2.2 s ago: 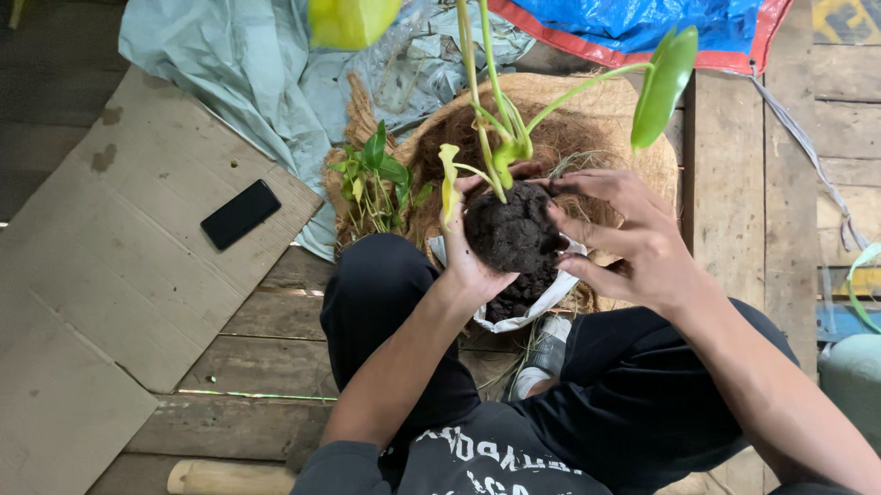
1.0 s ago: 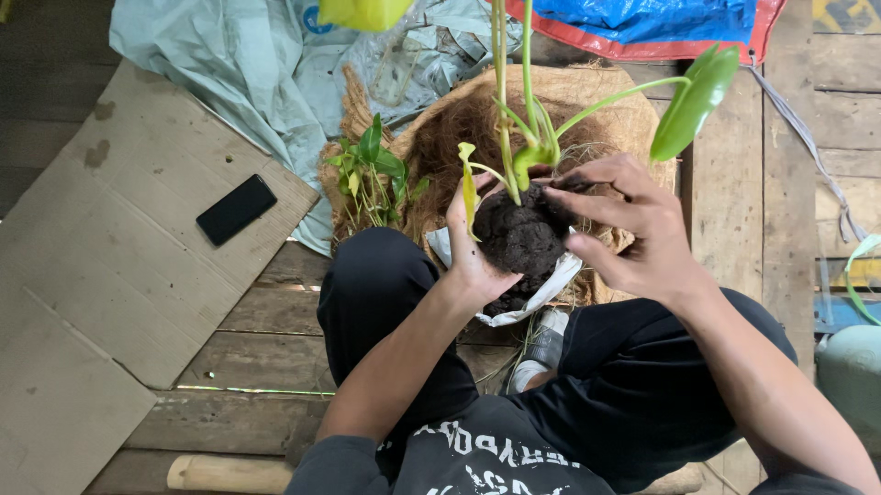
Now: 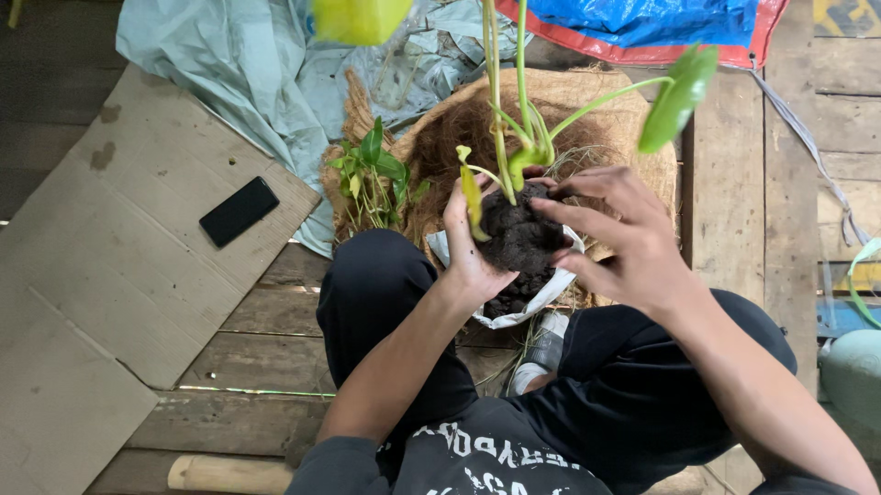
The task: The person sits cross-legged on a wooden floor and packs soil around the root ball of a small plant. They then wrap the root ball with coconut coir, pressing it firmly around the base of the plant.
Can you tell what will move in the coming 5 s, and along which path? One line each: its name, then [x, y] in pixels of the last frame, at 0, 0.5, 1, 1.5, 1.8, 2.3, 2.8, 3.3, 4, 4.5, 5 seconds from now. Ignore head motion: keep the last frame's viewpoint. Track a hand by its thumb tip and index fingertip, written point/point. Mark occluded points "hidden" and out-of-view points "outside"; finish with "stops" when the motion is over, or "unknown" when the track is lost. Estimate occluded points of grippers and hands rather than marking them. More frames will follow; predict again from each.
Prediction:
leafy plant with soil root ball: [518, 227] [501, 216] [518, 221] [513, 226] [514, 223] [513, 222] [518, 231] [522, 235] [518, 231] [509, 216] [515, 214]
left hand: [459, 168]/[537, 173] [445, 173]/[503, 163] [456, 170]/[521, 169] [461, 163]/[528, 169] [463, 169]/[525, 173] [464, 166]/[530, 167] [472, 163]/[539, 171] [480, 167]/[547, 178] [473, 169]/[536, 182] [471, 187]/[503, 169] [471, 188]/[500, 167]
right hand: [548, 261]/[542, 203] [533, 266]/[537, 198] [552, 223]/[549, 187] [544, 229]/[543, 199] [554, 216]/[551, 183] [549, 215]/[545, 201] [557, 219]/[552, 197] [552, 220]/[558, 209] [549, 235]/[549, 203] [517, 196]/[524, 149] [510, 212]/[511, 165]

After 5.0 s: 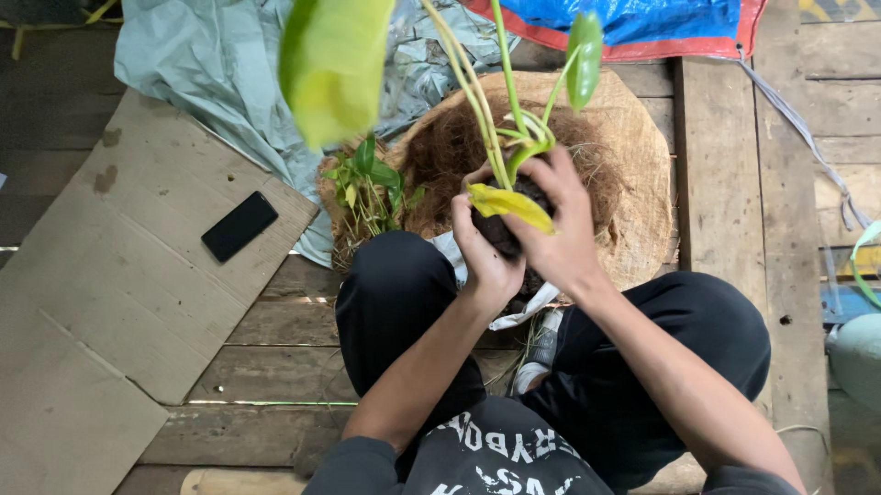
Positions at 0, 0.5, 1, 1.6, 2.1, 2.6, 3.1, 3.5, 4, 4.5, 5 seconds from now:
leafy plant with soil root ball: [508, 214] [494, 204] [480, 188] [410, 166] [395, 157] [384, 148] [390, 138] [418, 131] [425, 147] [430, 158] [441, 160]
brown coconut coir: [502, 142] [502, 142] [502, 142] [502, 142] [502, 142] [502, 142] [469, 36] [483, 12] [498, 97] [507, 117] [524, 143]
white bag of soil: [526, 292] [526, 292] [520, 265] [499, 272] [510, 257] stops
left hand: [465, 192]/[492, 170] [432, 183]/[483, 159] [427, 162]/[474, 143] [346, 159]/[385, 119] [349, 139]/[380, 112] [331, 137]/[364, 109] [344, 125]/[375, 101] [375, 118]/[403, 94] [377, 131]/[409, 108] [383, 141]/[415, 116] [393, 140]/[437, 120]
right hand: [502, 212]/[501, 166] [638, 149]/[596, 130] [537, 228]/[541, 185] [511, 280]/[514, 280] [500, 188]/[513, 195] [450, 121]/[466, 118] [443, 112]/[442, 104] [474, 120]/[475, 106] [506, 140]/[498, 127] [560, 163]/[575, 124] [626, 156]/[625, 150]

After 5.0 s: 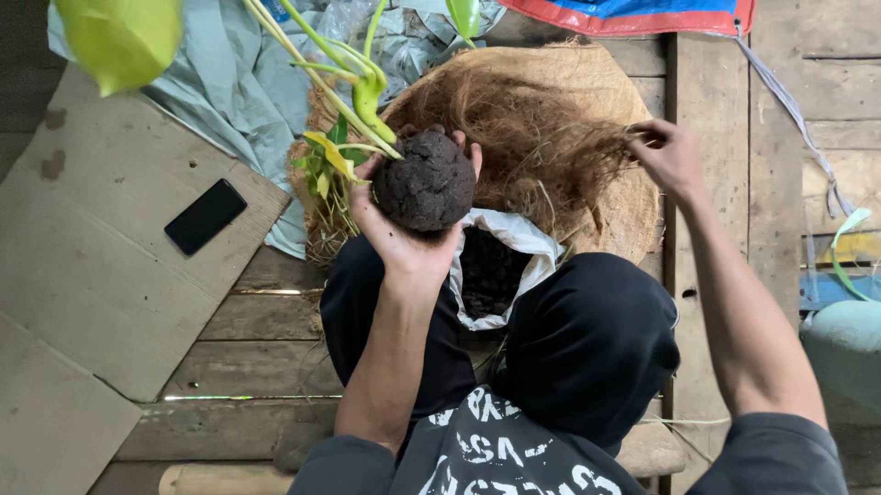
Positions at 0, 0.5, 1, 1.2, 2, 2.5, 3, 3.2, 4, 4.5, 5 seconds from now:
leafy plant with soil root ball: [424, 180] [400, 182] [377, 170] [379, 165] [368, 156] [389, 162] [401, 163] [404, 162] [409, 161] [410, 165] [406, 169]
brown coconut coir: [520, 142] [508, 140] [508, 140] [514, 118] [508, 108] [535, 135] [521, 130] [518, 122] [515, 128] [543, 108] [531, 119]
left hand: [368, 159]/[420, 131] [341, 167]/[378, 132] [320, 151]/[356, 117] [320, 148]/[355, 117] [314, 133]/[346, 103] [335, 142]/[373, 112] [347, 137]/[386, 106] [349, 133]/[391, 105] [355, 136]/[398, 113] [359, 144]/[405, 121] [352, 145]/[394, 123]
right hand: [631, 142]/[631, 134] [588, 163]/[598, 120] [478, 119]/[489, 122] [436, 140]/[424, 127] [497, 45]/[471, 42] [576, 125]/[569, 107] [548, 60]/[563, 81] [538, 64]/[548, 92] [536, 114]/[544, 116] [592, 52]/[591, 39] [574, 62]/[566, 56]

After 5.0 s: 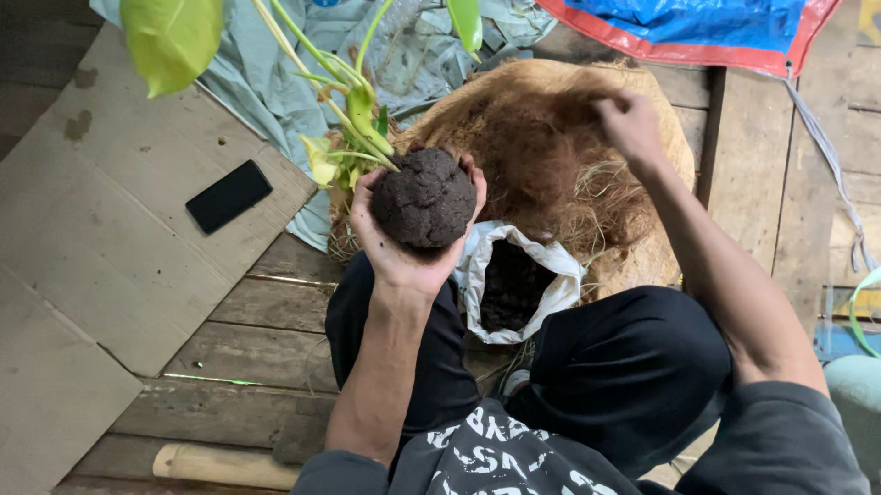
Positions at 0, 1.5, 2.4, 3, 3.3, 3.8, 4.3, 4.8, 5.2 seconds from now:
leafy plant with soil root ball: [423, 198] [436, 223] [591, 36] [609, 71] [618, 96] [643, 92] [615, 84] [581, 82] [572, 85]
brown coconut coir: [551, 154] [706, 86] [620, 132] [621, 138] [625, 150] [639, 146] [563, 118] [563, 140] [574, 137]
left hand: [373, 166]/[418, 151] [365, 189]/[434, 160] [623, 89]/outside [641, 132]/[614, 16] [641, 150]/[623, 33] [445, 40]/[443, 34] [523, 30]/[551, 28] [529, 43]/[553, 32] [517, 29]/[600, 46]
right hand: [600, 104]/[593, 95] [771, 57]/[739, 64] [710, 78]/[618, 56] [684, 94]/[605, 69] [682, 93]/[617, 70] [700, 86]/[626, 68] [674, 71]/[600, 63] [639, 72]/[589, 63] [679, 80]/[626, 42]

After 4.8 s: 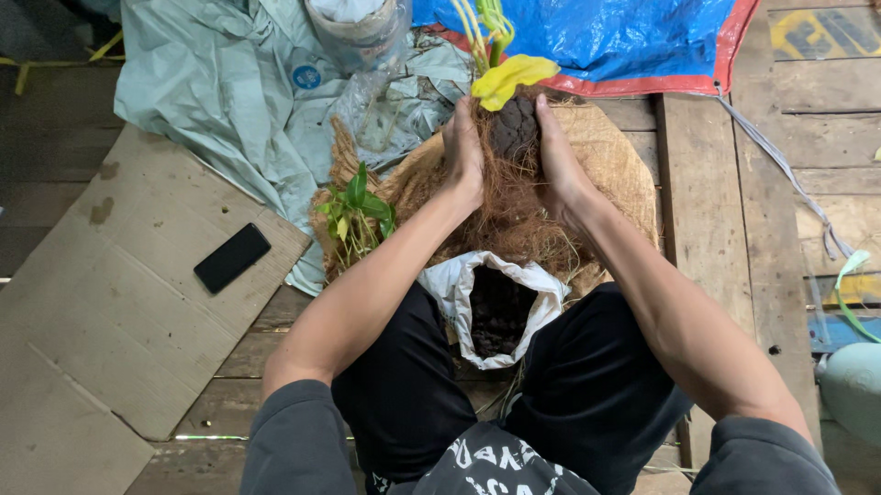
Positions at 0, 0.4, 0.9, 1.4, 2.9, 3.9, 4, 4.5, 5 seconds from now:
leafy plant with soil root ball: [509, 121] [498, 121] [492, 117] [504, 124] [492, 128] [513, 116] [508, 117] [492, 132] [540, 106]
brown coconut coir: [507, 168] [510, 160] [507, 161] [516, 167] [504, 170] [511, 146] [512, 142] [498, 155] [529, 140]
left hand: [462, 100]/[481, 93] [445, 89]/[516, 92] [437, 95]/[451, 90] [456, 104]/[479, 113] [466, 85]/[518, 89] [464, 98]/[480, 84] [459, 93]/[487, 92] [444, 94]/[474, 94] [509, 107]/[491, 70]
right hand: [544, 100]/[512, 106] [568, 96]/[531, 84] [542, 124]/[544, 105] [555, 107]/[549, 108] [528, 113]/[533, 67] [500, 143]/[537, 84] [492, 155]/[528, 88] [471, 190]/[503, 96] [545, 126]/[565, 85]

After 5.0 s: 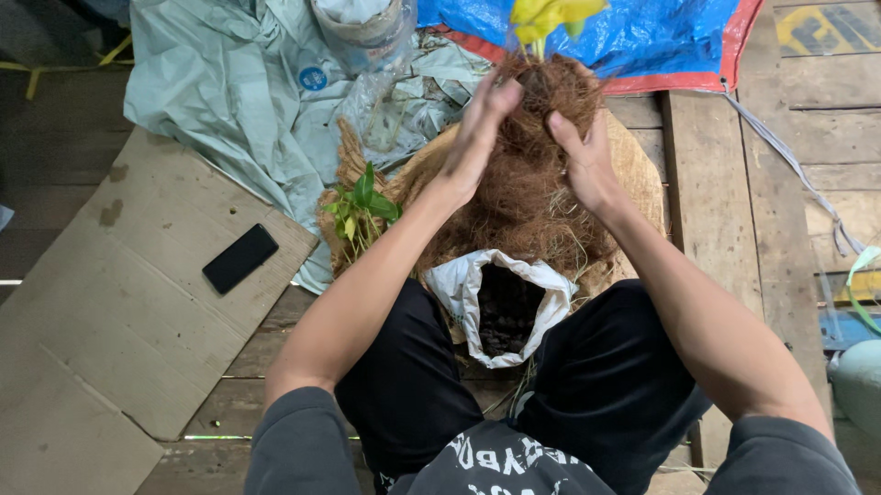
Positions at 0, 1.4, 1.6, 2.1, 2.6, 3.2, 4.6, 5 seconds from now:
leafy plant with soil root ball: [545, 96] [526, 113] [551, 108] [549, 111] [531, 122] [529, 126] [525, 114] [528, 121]
brown coconut coir: [534, 131] [515, 140] [534, 130] [545, 138] [522, 153] [524, 151] [526, 136] [530, 144]
left hand: [513, 97]/[497, 60] [458, 99]/[480, 66] [431, 88]/[447, 50] [535, 103]/[512, 47] [486, 87]/[513, 106] [489, 94]/[509, 105] [505, 93]/[505, 101] [522, 96]/[513, 106]
right hand: [551, 117]/[571, 76] [550, 111]/[540, 82] [586, 89]/[549, 82] [567, 94]/[540, 80] [522, 134]/[551, 74] [524, 128]/[556, 80] [556, 93]/[553, 80] [552, 108]/[540, 92]

